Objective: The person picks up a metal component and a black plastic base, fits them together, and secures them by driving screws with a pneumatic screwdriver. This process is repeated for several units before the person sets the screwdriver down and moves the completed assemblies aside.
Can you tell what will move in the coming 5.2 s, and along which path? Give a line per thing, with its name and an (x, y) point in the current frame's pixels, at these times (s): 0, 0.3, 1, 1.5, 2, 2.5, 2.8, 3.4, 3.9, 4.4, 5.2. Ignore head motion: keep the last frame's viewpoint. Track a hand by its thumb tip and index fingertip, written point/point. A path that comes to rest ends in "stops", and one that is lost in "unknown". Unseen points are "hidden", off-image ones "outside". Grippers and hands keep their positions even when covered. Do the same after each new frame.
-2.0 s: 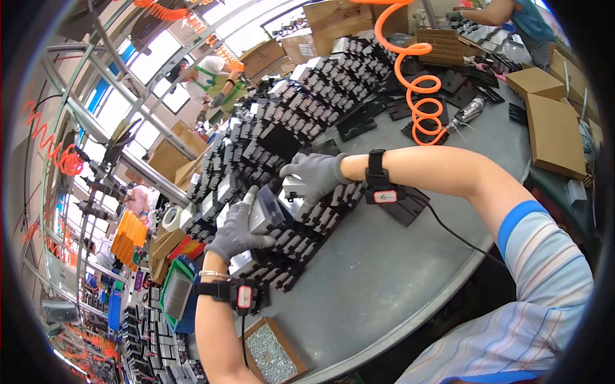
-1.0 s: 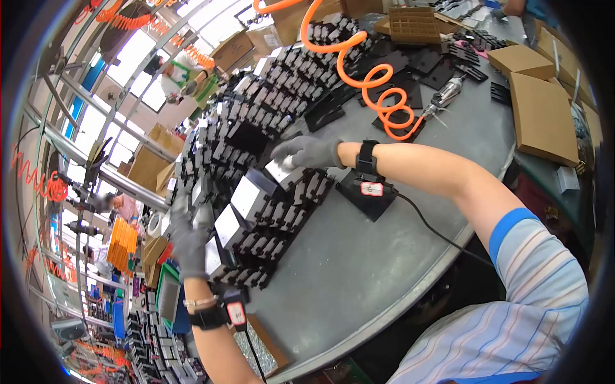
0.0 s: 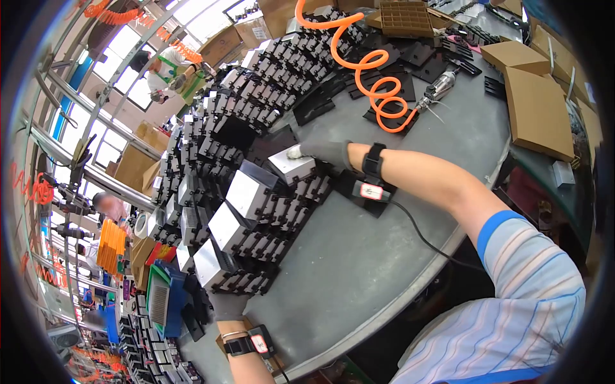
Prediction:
silver pneumatic screwdriver with orange coiled hose: (438, 86) (438, 86) (438, 86) (438, 86) (438, 86) (438, 86) (438, 86) (435, 87) (461, 91) (511, 163) (479, 308)
aluminium heat sink on black base: (293, 165) (361, 163) (482, 107) (482, 107) (409, 120) (458, 141) (438, 208) (429, 208) stops
row of stacked heat sinks on black bases: (259, 221) (285, 225) (333, 199) stops
flat black base plate: (363, 194) (363, 194) (363, 194) (456, 106) (492, 95) stops
left hand: (246, 286)/(241, 268) (276, 294)/(270, 287) (268, 305)/(287, 276) (387, 269)/(318, 241) (330, 275)/(284, 201) (355, 291)/(288, 299) (342, 276)/(294, 283) (323, 310)/(301, 299) (251, 347)/(243, 340) (219, 354)/(219, 347) (385, 290)/(382, 275)
right hand: (290, 155)/(292, 162) (335, 152)/(334, 163) (403, 126)/(394, 135) (465, 100)/(449, 72) (412, 139)/(382, 128) (464, 151)/(464, 130) (461, 211)/(447, 210) (420, 84)/(430, 86) (455, 78)/(453, 83) (522, 159)/(491, 149) (496, 325)/(461, 300)

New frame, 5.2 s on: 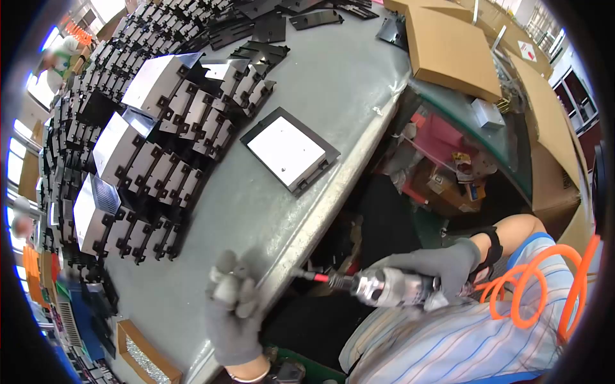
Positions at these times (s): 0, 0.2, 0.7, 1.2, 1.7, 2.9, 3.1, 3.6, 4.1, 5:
silver pneumatic screwdriver with orange coiled hose: (396, 288) (378, 286) (380, 263) (414, 231) (422, 202) (426, 220) (413, 232) (395, 242) (394, 243) (407, 224)
aluminium heat sink on black base: (288, 151) (288, 151) (288, 151) (288, 151) (288, 151) (288, 151) (288, 151) (288, 151) (288, 151) (286, 172)
left hand: (228, 276)/(226, 254) (242, 263)/(256, 262) (257, 253)/(269, 261) (283, 235)/(277, 237) (258, 132)/(248, 135) (219, 185)/(250, 160) (233, 217)/(236, 204) (251, 227)/(266, 221) (269, 232)/(280, 231) (264, 164)/(251, 156)
right hand: (433, 312)/(364, 278) (412, 309)/(347, 270) (405, 303)/(349, 254) (427, 277)/(357, 248) (433, 244)/(390, 203) (443, 257)/(397, 211) (433, 268)/(380, 223) (418, 281)/(362, 239) (418, 281)/(355, 245) (421, 262)/(380, 220)

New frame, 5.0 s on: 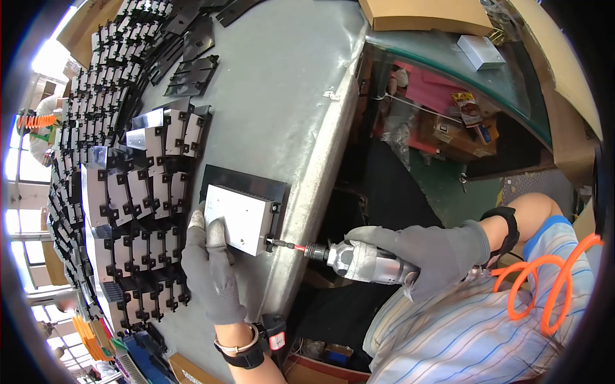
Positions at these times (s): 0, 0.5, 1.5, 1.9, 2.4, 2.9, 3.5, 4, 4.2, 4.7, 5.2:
silver pneumatic screwdriver with orange coiled hose: (375, 264) (368, 268) (380, 283) (346, 326) (340, 327) (338, 326) (330, 336) (331, 336) (333, 335) (395, 293) (383, 301)
aluminium heat sink on black base: (239, 216) (240, 216) (231, 214) (231, 214) (231, 214) (231, 214) (231, 214) (231, 214) (231, 214) (231, 214) (241, 294)
handful of small silver screws: hidden hidden (208, 270) hidden hidden hidden (199, 309) stops
left hand: (212, 220)/(205, 206) (213, 223)/(203, 213) (196, 258)/(198, 238) (214, 318)/(220, 297) (214, 319)/(222, 299) (196, 307)/(189, 296) (191, 333)/(194, 325) (214, 336)/(236, 326) (217, 339)/(238, 326) (251, 276)/(206, 221) (215, 257)/(198, 281)
right hand: (407, 287)/(355, 242) (402, 296)/(354, 245) (416, 307)/(359, 257) (394, 347)/(326, 300) (381, 347)/(322, 304) (379, 350)/(321, 305) (372, 355)/(313, 313) (373, 356)/(314, 312) (377, 355)/(314, 315) (439, 320)/(362, 271) (425, 318)/(355, 285)

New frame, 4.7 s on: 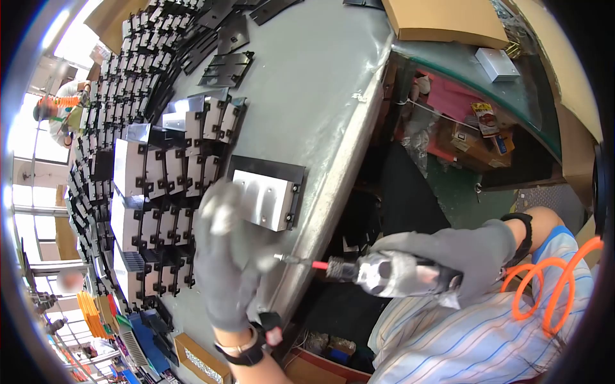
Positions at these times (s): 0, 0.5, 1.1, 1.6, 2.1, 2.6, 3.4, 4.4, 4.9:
silver pneumatic screwdriver with orange coiled hose: (406, 276) (393, 287) (362, 291) (360, 294) (357, 294) (396, 287) (338, 323) (291, 332) (202, 321)
aluminium heat sink on black base: (263, 197) (260, 274) (260, 275) (261, 274) (260, 274) (317, 290) hidden hidden hidden
left hand: (279, 248)/(242, 196) (241, 235)/(221, 259) (224, 248)/(220, 263) (224, 250)/(221, 261) (222, 242)/(216, 256) (284, 270)/(266, 264) (235, 319)/(233, 312) (184, 340)/(167, 314) (152, 289)/(111, 248)
right hand: (443, 305)/(377, 253) (430, 305)/(369, 270) (392, 308)/(344, 278) (386, 310)/(343, 280) (385, 311)/(343, 279) (428, 313)/(373, 267) (375, 341)/(315, 305) (325, 351)/(265, 328) (221, 351)/(194, 313)

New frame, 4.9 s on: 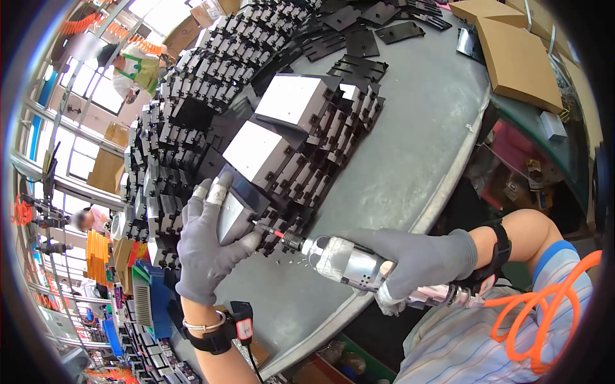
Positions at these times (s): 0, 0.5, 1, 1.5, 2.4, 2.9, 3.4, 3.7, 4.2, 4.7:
silver pneumatic screwdriver with orange coiled hose: (357, 267) (344, 280) (367, 286) (372, 305) (364, 311) (363, 314) (350, 299) (348, 316) (349, 326) (353, 328)
left hand: (256, 236)/(226, 175) (253, 232)/(226, 179) (255, 237)/(213, 178) (274, 265)/(269, 260) (271, 299)/(256, 290) (267, 308)/(249, 297) (222, 276)/(210, 252) (217, 279)/(248, 267) (234, 296)/(247, 291) (235, 299)/(252, 291)
right hand: (386, 295)/(333, 264) (363, 313)/(319, 269) (393, 319)/(344, 284) (400, 328)/(350, 292) (392, 331)/(355, 301) (395, 334)/(351, 323) (384, 337)/(327, 299) (379, 345)/(316, 308) (381, 349)/(325, 314) (382, 352)/(329, 312)

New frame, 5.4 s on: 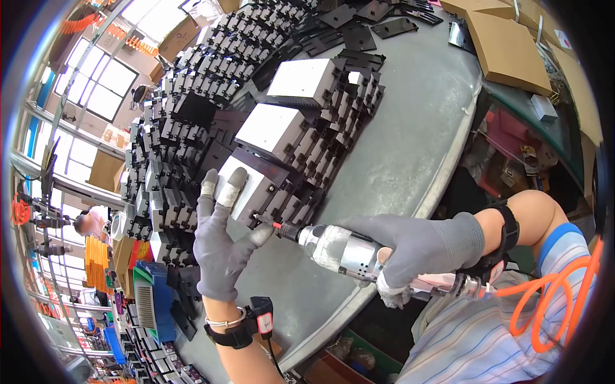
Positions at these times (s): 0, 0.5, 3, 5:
silver pneumatic screwdriver with orange coiled hose: (357, 257) (349, 276) (444, 229) hidden
left hand: (273, 230)/(238, 177) (275, 227)/(238, 176) (476, 299)/(469, 262) unknown
right hand: (381, 287)/(340, 261) (362, 300)/(339, 286) (394, 284)/(325, 279) unknown

